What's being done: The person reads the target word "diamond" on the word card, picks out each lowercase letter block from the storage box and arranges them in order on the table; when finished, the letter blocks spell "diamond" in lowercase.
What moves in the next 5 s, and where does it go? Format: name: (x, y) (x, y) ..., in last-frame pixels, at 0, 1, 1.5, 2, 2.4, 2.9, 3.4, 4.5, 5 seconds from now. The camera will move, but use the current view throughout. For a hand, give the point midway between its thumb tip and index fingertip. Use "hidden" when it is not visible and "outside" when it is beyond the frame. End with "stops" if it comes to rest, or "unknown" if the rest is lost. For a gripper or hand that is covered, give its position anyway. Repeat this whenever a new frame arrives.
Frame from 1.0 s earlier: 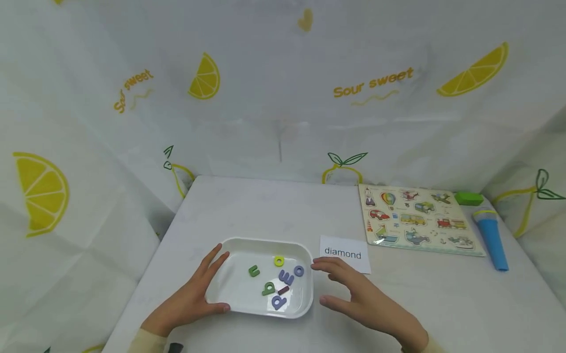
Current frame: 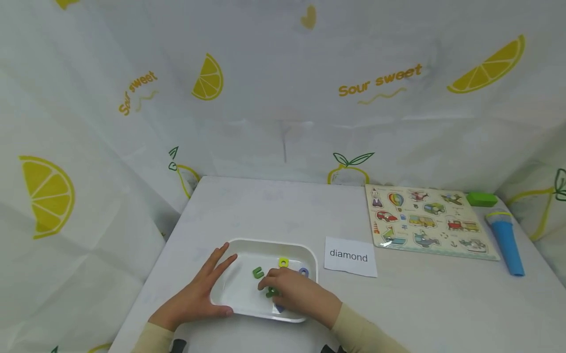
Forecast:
green letter d: (272, 292) hidden hidden (330, 275) (343, 273) (341, 277) (329, 291) (327, 291) (324, 292)
right hand: (273, 298) (273, 297) (297, 281) (329, 276) (342, 275) (342, 272) (331, 285) (328, 291) (328, 276)

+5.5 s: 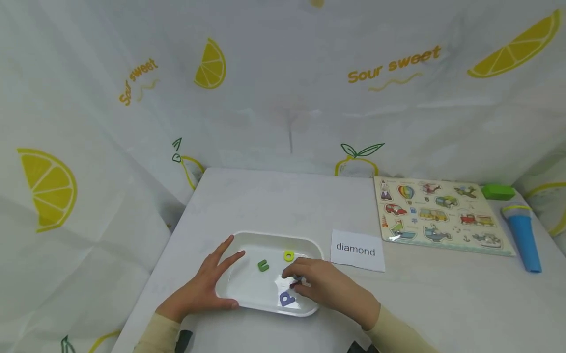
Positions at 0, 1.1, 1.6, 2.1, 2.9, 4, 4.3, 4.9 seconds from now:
brown letter i: (294, 283) hidden (347, 273) (346, 286) (341, 287) (340, 286) hidden hidden
right hand: (296, 286) (290, 284) (352, 270) (351, 283) (346, 286) (342, 285) (340, 276) (295, 277)

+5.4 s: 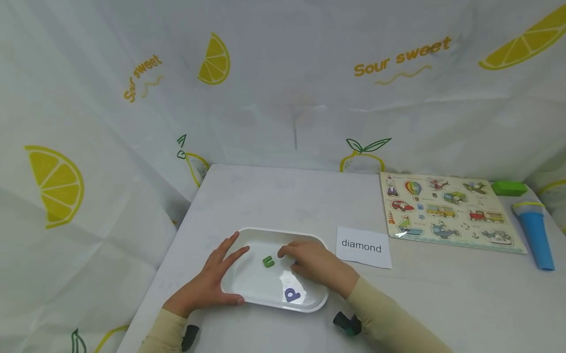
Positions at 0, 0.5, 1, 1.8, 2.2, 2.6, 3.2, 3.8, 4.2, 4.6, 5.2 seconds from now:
yellow letter a: (292, 259) (289, 266) (288, 276) (360, 266) (356, 282) stops
right hand: (293, 263) (289, 264) (287, 272) (363, 266) (361, 280) (360, 283) (350, 277) (304, 283) (301, 279) (301, 279) (304, 271)

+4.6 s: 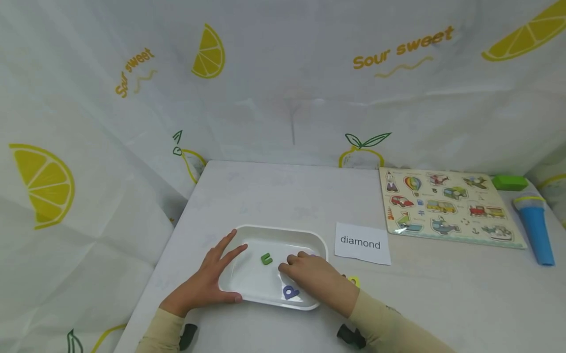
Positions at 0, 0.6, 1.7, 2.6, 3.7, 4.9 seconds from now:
purple letter m: (303, 270) (304, 265) (379, 281) (378, 283) (369, 283) (370, 284)
right hand: (299, 277) (302, 270) (380, 282) (378, 285) (361, 281) (304, 263)

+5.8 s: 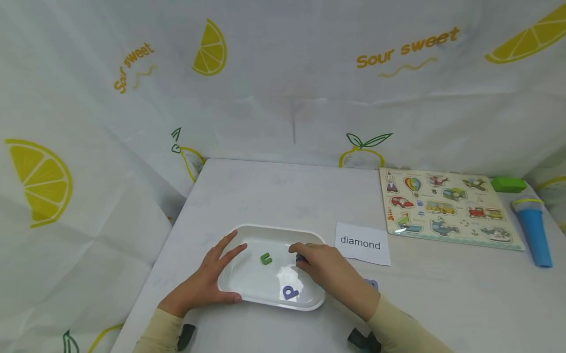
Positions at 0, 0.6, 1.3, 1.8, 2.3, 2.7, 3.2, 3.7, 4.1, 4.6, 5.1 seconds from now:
purple letter o: (301, 258) (383, 269) (387, 286) stops
green letter n: (266, 259) (266, 259) (266, 259) (266, 259) (266, 259) (270, 261) (275, 265) (280, 268) (339, 260) (394, 274) (402, 288)
right hand: (301, 260) (385, 267) (390, 282) (387, 280) (316, 268) (271, 276) (271, 274) (282, 267) (341, 259) (398, 266) (405, 284)

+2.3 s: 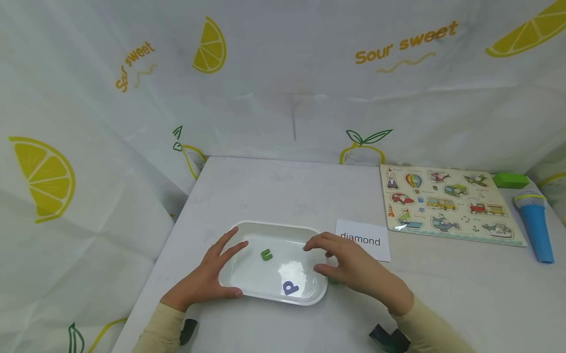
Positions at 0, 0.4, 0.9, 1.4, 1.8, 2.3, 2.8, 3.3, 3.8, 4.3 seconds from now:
green letter n: (266, 255) (270, 257) (275, 261) (280, 264) (338, 256) (393, 270) (401, 284) stops
right hand: (316, 264) (271, 272) (271, 270) (281, 263) (340, 254) (397, 262) (404, 280) (403, 284) (344, 275) (291, 284)

